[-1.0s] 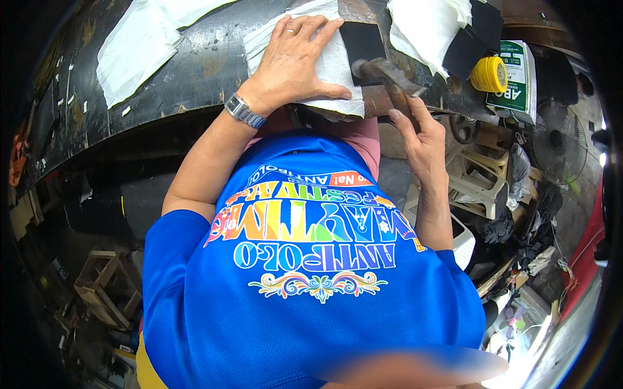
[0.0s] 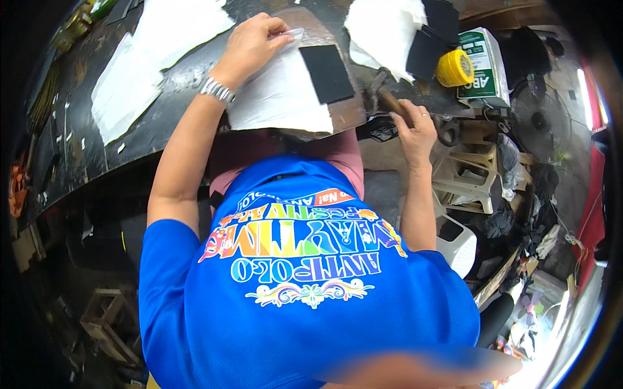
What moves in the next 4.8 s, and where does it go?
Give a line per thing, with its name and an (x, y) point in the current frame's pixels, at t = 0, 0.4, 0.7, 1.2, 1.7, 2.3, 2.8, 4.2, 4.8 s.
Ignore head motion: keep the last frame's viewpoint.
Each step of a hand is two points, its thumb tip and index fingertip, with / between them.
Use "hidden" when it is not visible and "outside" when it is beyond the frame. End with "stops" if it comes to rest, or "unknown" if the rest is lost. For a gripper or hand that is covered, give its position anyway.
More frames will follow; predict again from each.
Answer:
white fabric piece with attached black patch: (287, 88) (333, 75) (391, 36) (393, 27) (383, 17) stops
white fabric piece: (182, 23) (182, 23) (182, 23) (182, 23) (182, 23) (188, 21) (236, 54) (292, 80) (282, 81)
left hand: (290, 39)/(282, 30) (315, 45)/(322, 23) (281, 87)/(284, 72) (250, 94)/(250, 79) (168, 75)/(155, 58) (166, 72)/(146, 58) (224, 50)/(220, 27) (308, 81)/(299, 39) (143, 5)/outside
right hand: (388, 112)/(400, 95) (380, 65)/(395, 27) (424, 50)/(443, 35) (422, 57)/(452, 42) (237, 33)/outside outside (306, 42)/(283, 23) (322, 110)/(323, 96) (333, 106)/(333, 78)

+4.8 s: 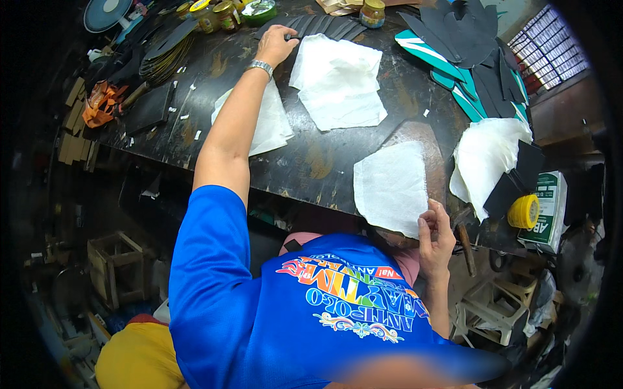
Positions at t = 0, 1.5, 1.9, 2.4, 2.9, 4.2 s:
black rectangular patch: (285, 34) (450, 183) (437, 193) (434, 190) stops
left hand: (293, 39)/(292, 30) (405, 215)/(414, 180) (406, 211)/(413, 180) (409, 207)/(419, 171) (410, 206)/(422, 172) (409, 212)/(421, 171)
right hand: (420, 222)/(430, 200) (457, 180)/(476, 157) (444, 189)/(460, 166) (440, 184)/(453, 163) (437, 183)/(448, 159) (433, 195)/(450, 156)

